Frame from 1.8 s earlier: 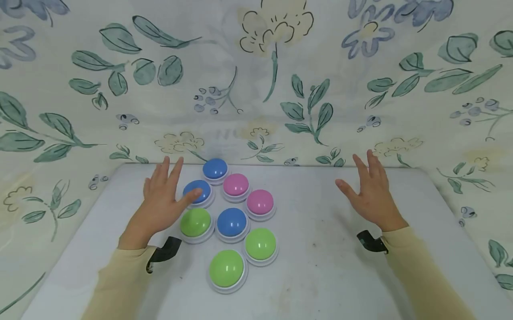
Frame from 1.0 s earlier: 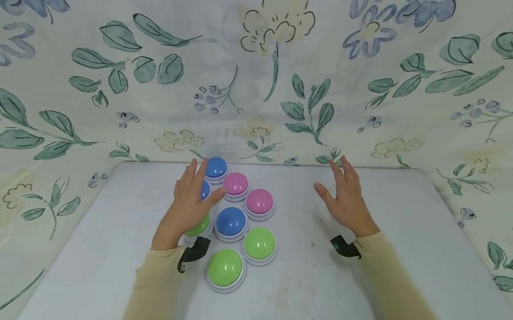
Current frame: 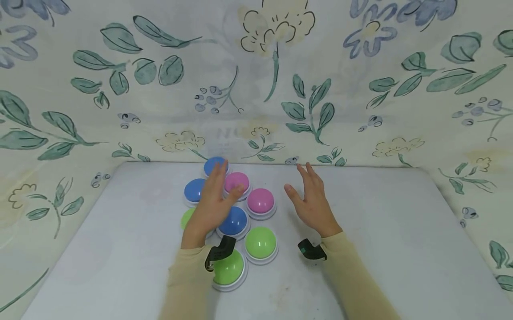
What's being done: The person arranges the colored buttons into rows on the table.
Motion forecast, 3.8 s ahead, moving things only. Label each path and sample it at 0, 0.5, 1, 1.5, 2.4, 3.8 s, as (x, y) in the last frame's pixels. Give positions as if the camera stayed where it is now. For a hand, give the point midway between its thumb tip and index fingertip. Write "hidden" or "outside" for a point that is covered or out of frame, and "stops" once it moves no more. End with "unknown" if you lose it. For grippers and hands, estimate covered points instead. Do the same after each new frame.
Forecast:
pink button with white base: (261, 203) (261, 203) (261, 203) (261, 202) (261, 202) (269, 194)
left hand: (222, 172) (236, 180) (243, 193) (243, 200) (241, 200) (249, 194)
right hand: (279, 175) (267, 184) (261, 193) (257, 199) (255, 202) (264, 195)

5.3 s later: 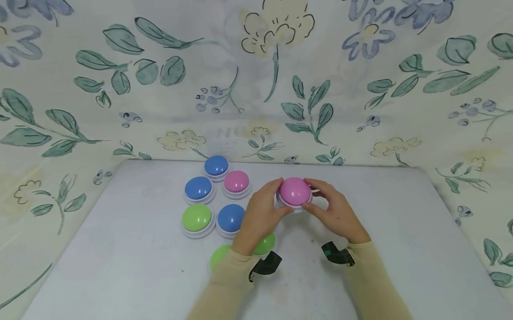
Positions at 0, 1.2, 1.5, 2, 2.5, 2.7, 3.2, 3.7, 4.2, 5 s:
pink button with white base: (295, 193) (332, 193) (339, 192) (347, 193) stops
left hand: (274, 193) (311, 192) (318, 191) (326, 191) (327, 192) (327, 193) (326, 194) (325, 193) (321, 187) (298, 171)
right hand: (289, 192) (326, 193) (332, 192) (339, 193) (339, 194) (340, 195) (340, 196) (340, 196) (343, 193) (327, 190)

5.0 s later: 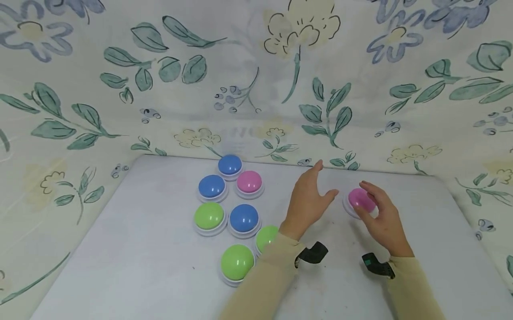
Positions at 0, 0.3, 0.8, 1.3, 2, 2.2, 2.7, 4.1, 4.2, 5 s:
pink button with white base: (249, 183) (249, 183) (249, 183) (249, 183) (249, 183) (249, 183) (249, 183) (251, 183) (252, 182) (258, 177)
left hand: (314, 175) (305, 173) (276, 169) (249, 165) (233, 171) (232, 173) (231, 179) (232, 183) (233, 183) (238, 179)
right hand: (343, 195) (332, 194) (311, 189) (287, 184) (263, 181) (257, 181) (251, 184) (250, 184) (250, 182) (254, 177)

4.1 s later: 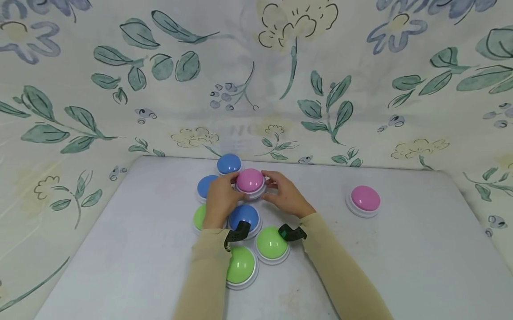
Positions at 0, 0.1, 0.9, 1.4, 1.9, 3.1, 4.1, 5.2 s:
pink button with white base: (250, 182) (251, 181) (256, 176) (263, 175) (268, 175) (289, 184) (310, 192) (330, 192)
left hand: (231, 183) (231, 183) (236, 179) (243, 178) (248, 179) (269, 186) (289, 194) unknown
right hand: (249, 183) (249, 182) (253, 176) (259, 175) (263, 176) (285, 185) (304, 194) (324, 193)

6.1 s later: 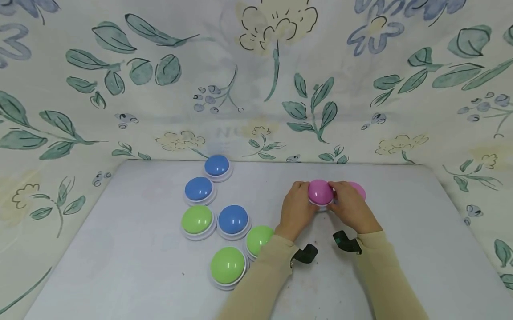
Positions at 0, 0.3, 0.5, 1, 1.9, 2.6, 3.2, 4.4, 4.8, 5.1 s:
left hand: (299, 194) (299, 194) (299, 194) (300, 193) (292, 184) (280, 183) (254, 182) (210, 197) (210, 204) (209, 208)
right hand: (315, 193) (314, 194) (313, 194) (312, 195) (312, 191) (297, 190) (282, 194) (238, 203) (231, 208) (227, 212)

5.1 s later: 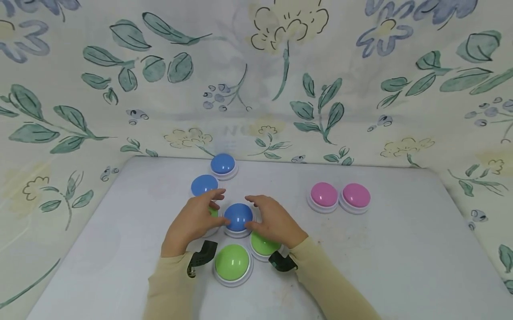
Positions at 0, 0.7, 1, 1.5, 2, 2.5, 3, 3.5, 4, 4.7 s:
blue button with white base: (238, 219) (238, 218) (238, 219) (239, 218) (238, 218) (238, 214) (239, 210) (241, 208) (247, 205) (254, 202)
left hand: (215, 205) (219, 213) (221, 216) (223, 218) (223, 218) (222, 214) (221, 210) (224, 207) (229, 204) (237, 200)
right hand: (233, 210) (232, 216) (231, 216) (231, 216) (231, 216) (232, 213) (232, 209) (234, 207) (239, 204) (246, 201)

